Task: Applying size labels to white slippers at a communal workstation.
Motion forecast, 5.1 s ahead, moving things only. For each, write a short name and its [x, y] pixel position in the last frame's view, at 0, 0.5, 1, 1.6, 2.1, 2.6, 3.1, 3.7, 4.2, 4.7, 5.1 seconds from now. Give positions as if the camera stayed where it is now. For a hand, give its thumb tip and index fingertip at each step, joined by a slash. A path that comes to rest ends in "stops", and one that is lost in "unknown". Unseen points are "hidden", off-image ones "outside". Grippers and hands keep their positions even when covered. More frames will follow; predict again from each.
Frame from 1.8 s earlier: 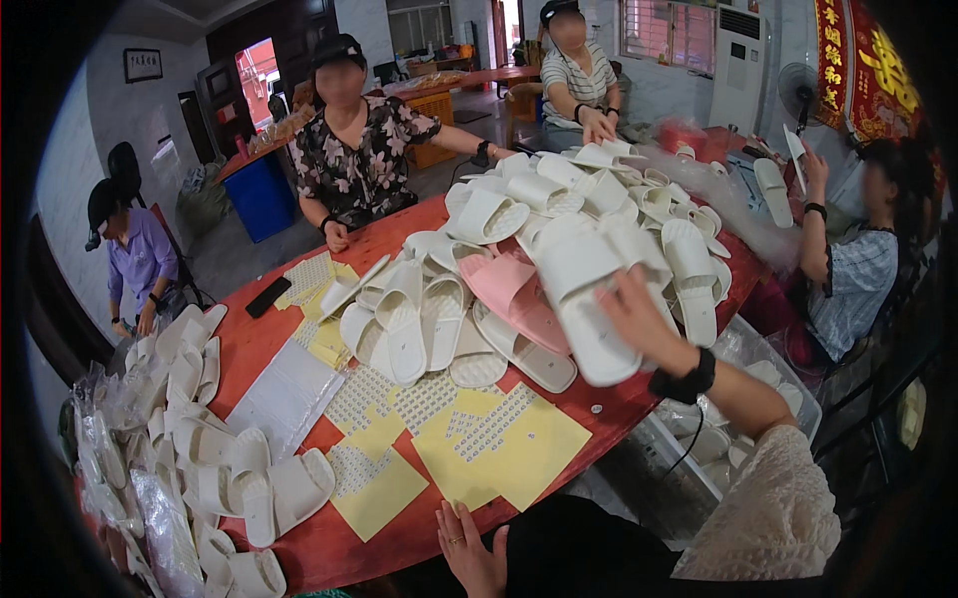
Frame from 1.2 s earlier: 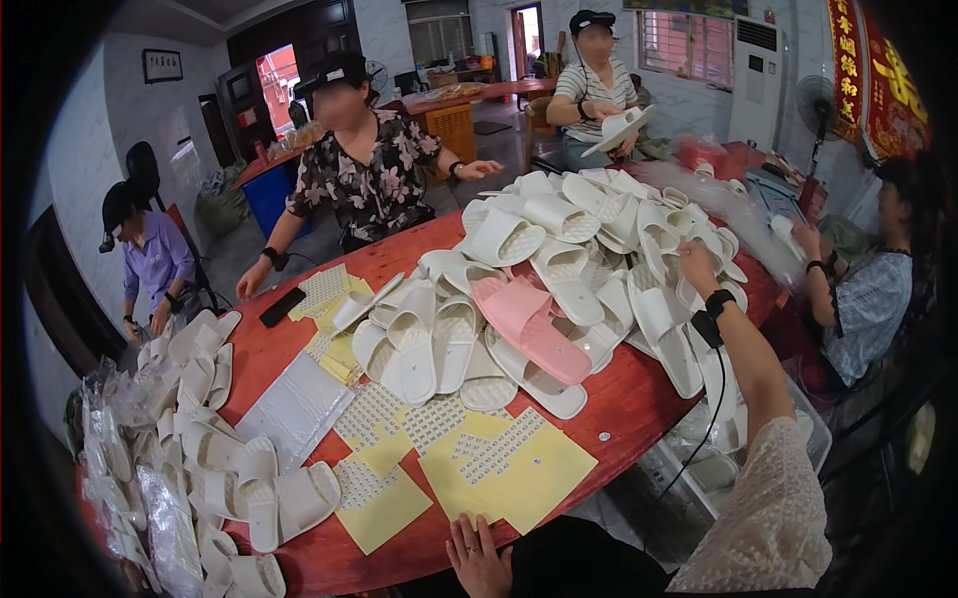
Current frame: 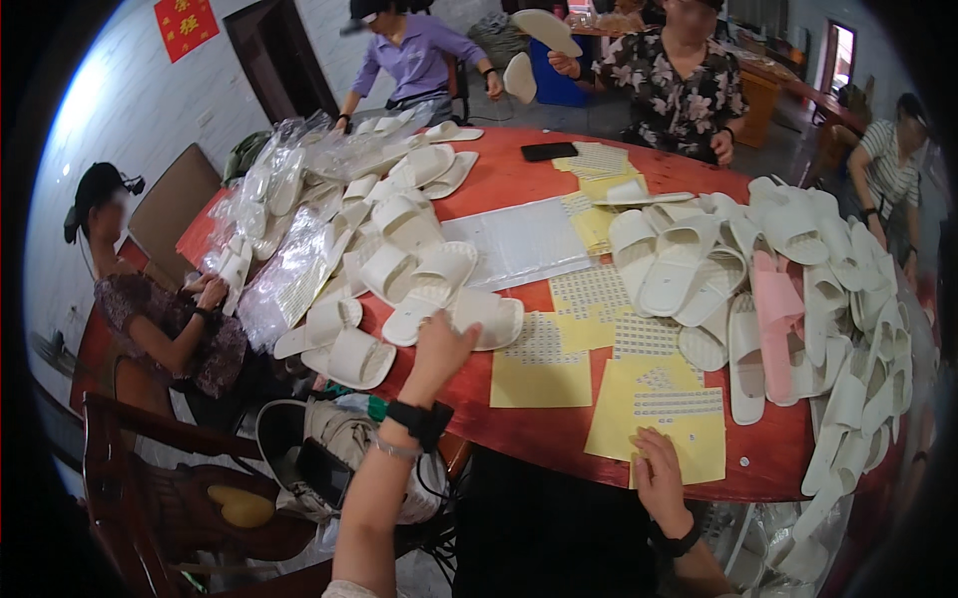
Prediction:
pair of white slippers: [454, 303] [453, 300] [513, 365] [571, 423] [559, 423] stops
size 43 sticker: hidden hidden hidden [608, 482] [602, 467] [603, 466] [604, 467] [604, 469] [625, 467] hidden hidden
left hand: [478, 332]/[442, 317] [469, 285]/[460, 273] [480, 403]/[466, 359] [551, 470]/[533, 429] [455, 487]/[440, 472] [522, 493]/[482, 472] [597, 513]/[597, 478] [596, 512]/[597, 480] [598, 511]/[599, 477] [601, 513]/[604, 476] [535, 504]/[529, 493]
right hand: [640, 459]/[637, 447] [628, 461]/[627, 447] [560, 507]/[603, 439] [620, 467]/[641, 429] [616, 486]/[630, 462] [605, 501]/[621, 458] [609, 478]/[612, 466] [608, 472]/[614, 466] [621, 469]/[628, 464] [617, 467]/[623, 466] [553, 477]/[556, 474]

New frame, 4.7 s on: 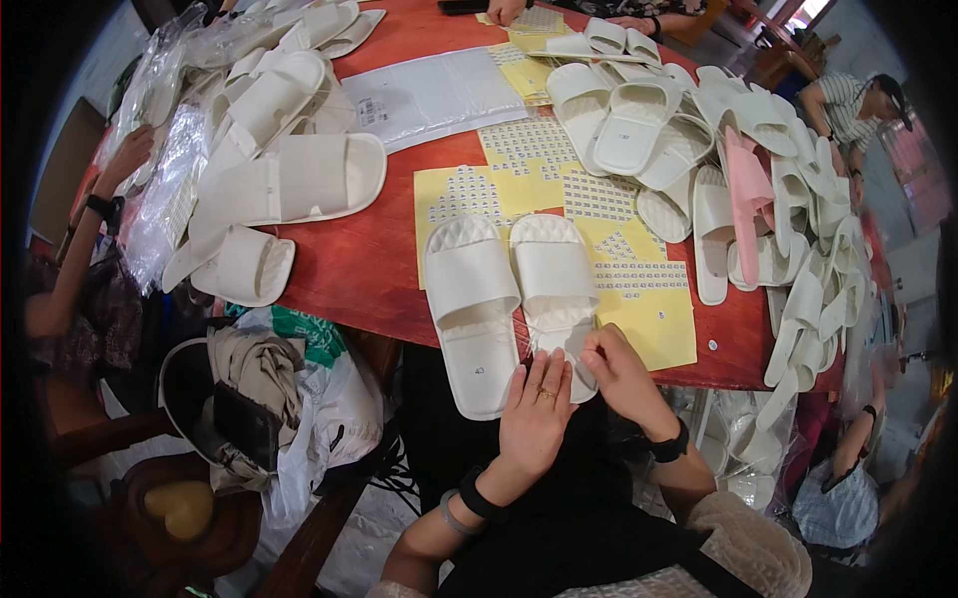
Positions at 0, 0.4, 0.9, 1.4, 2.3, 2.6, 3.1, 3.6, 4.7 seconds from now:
pair of white slippers: [512, 309] [514, 305] [514, 302] [510, 310] [464, 309] [472, 311] [487, 306] stops
yellow size 43 sticker sheet: [644, 314] [644, 314] [644, 314] [644, 314] [644, 314] [644, 314] [646, 312] [654, 310] [675, 296]
yellow size 37 sticker sheet: [573, 282] [573, 282] [573, 282] [573, 282] [573, 282] [573, 282] [573, 282] [576, 287] [608, 308]
size 43 sticker: [479, 371] [479, 371] [476, 371] [473, 370] [430, 385] [439, 379] [457, 367] stops
left hand: [568, 408]/[569, 364] [497, 410]/[489, 399] [478, 392]/[455, 376] [468, 392]/[429, 367] [427, 392]/[419, 376] [430, 378]/[425, 367] [510, 404]/[490, 373] [597, 392]/[595, 339] [624, 411]/[629, 366]
right hand: [583, 353]/[589, 352] [514, 375]/[517, 370] [488, 367]/[491, 355] [565, 384]/[571, 379] [554, 396]/[546, 398] [558, 385]/[545, 399] [617, 379]/[634, 338] [627, 375]/[664, 329] [656, 356]/[677, 320]

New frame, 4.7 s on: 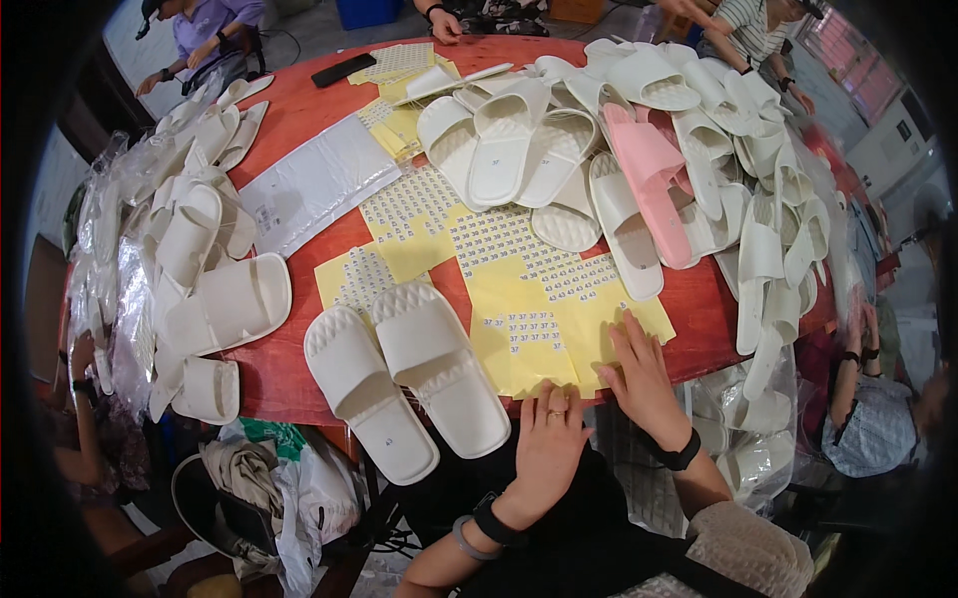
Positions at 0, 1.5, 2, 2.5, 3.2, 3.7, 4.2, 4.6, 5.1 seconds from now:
yellow size 37 sticker sheet: [536, 339] [522, 338] [522, 336] [523, 334] [524, 334] [515, 339] [529, 341] stops
size 37 sticker: hidden hidden hidden hidden hidden [504, 369] [461, 398] [512, 361] [466, 392]
left hand: [585, 433]/[573, 390] [544, 425]/[529, 387] [544, 423]/[528, 388] [546, 423]/[529, 389] [546, 424]/[529, 388] [550, 427]/[530, 388] [507, 449]/[482, 417] [509, 452]/[480, 416] [504, 454]/[473, 422]
right hand: [602, 371]/[614, 328] [523, 361]/[526, 349] [524, 360]/[527, 349] [524, 359]/[528, 349] [521, 353]/[526, 346] [518, 362]/[520, 355] [477, 395]/[474, 387] [521, 360]/[525, 351] [477, 390]/[478, 386]

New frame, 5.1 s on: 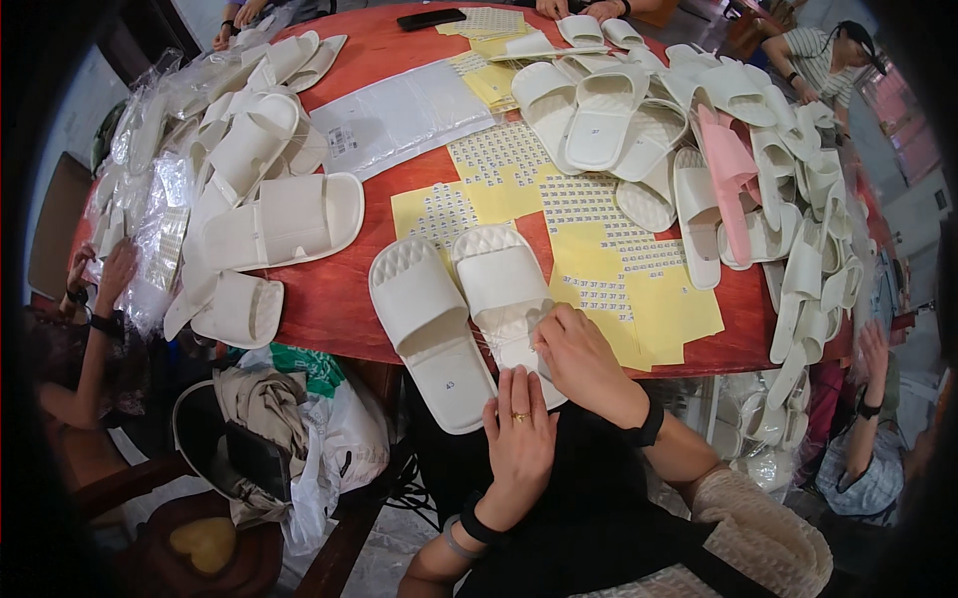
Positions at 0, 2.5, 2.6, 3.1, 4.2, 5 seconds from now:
size 43 sticker: [449, 386] hidden [650, 359] [718, 332] hidden hidden
left hand: [550, 417]/[529, 378] [430, 403]/[414, 381] [422, 403]/[386, 382] [451, 403]/[416, 377] [478, 413]/[473, 386] [605, 400]/[610, 356]
right hand: [540, 346]/[544, 341] [550, 391]/[554, 385] [652, 360]/[657, 358] [718, 333]/[717, 337] [732, 332]/[736, 318] [619, 329]/[624, 321]

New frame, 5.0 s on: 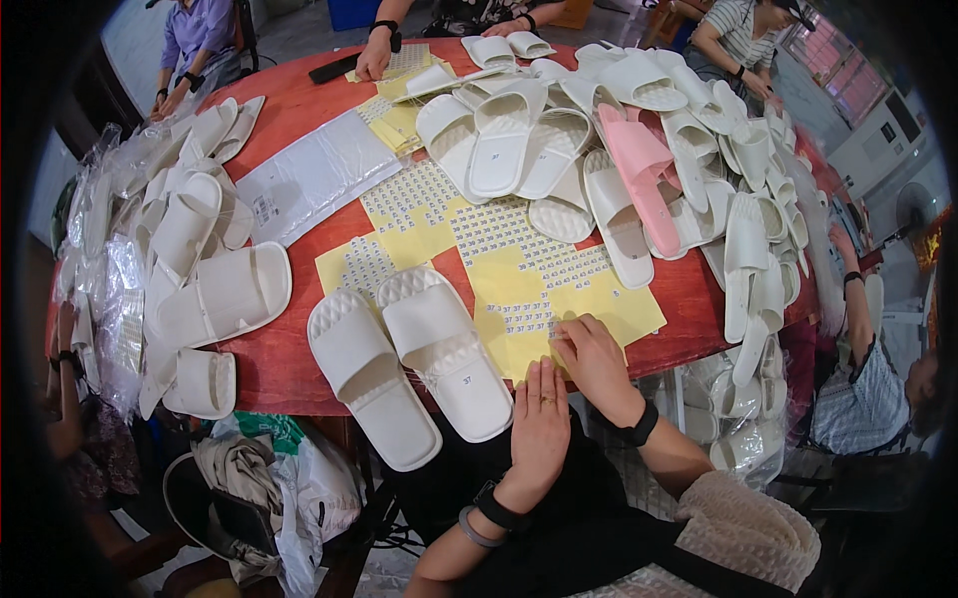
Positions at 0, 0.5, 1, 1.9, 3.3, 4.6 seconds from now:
pair of white slippers: [409, 362] [409, 362] [409, 362] [411, 353] [403, 350] [780, 218]
size 37 sticker: hidden [553, 323] [558, 342] [405, 411] hidden hidden
left hand: [561, 414]/[554, 371] [560, 415]/[555, 370] [572, 416]/[559, 373] [433, 443]/[402, 425] [404, 437]/[384, 421] unknown
right hand: [557, 343]/[562, 335] [558, 343]/[563, 331] [564, 352]/[563, 334] [427, 416]/[411, 406] [390, 419]/[385, 376] [778, 210]/[788, 203]

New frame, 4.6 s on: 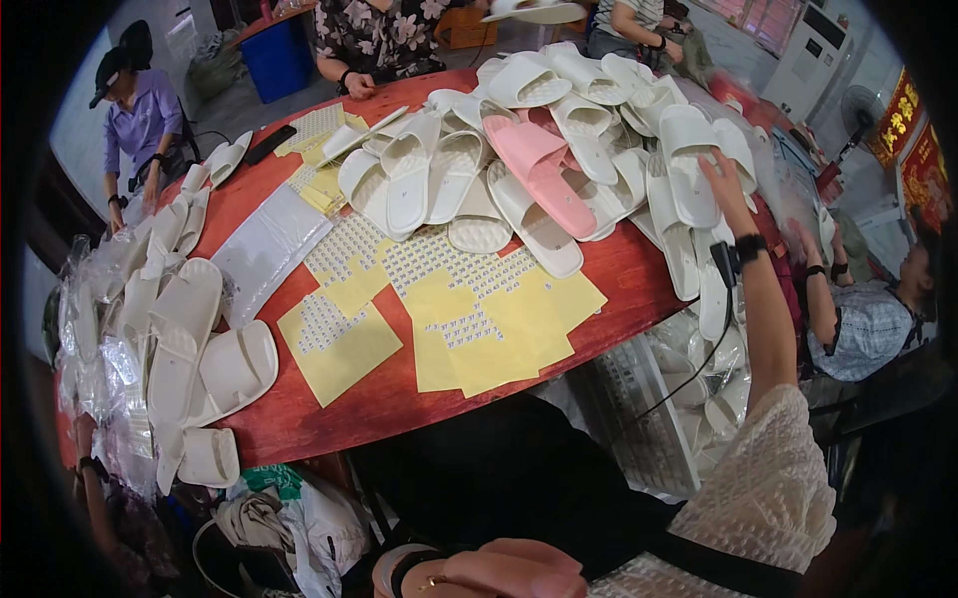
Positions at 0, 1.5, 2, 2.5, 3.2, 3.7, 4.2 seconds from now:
pair of white slippers: [704, 164] [677, 174] stops
pair of white slippers: [183, 336] [183, 336] [183, 336] [183, 336] [178, 321] [162, 296] [56, 345]
right hand: [697, 158]/[709, 147] [763, 349]/[796, 259] [806, 330]/[828, 263] [535, 445]/[523, 391] [448, 439]/[429, 411] [456, 456]/[435, 429] [445, 456]/[420, 420]

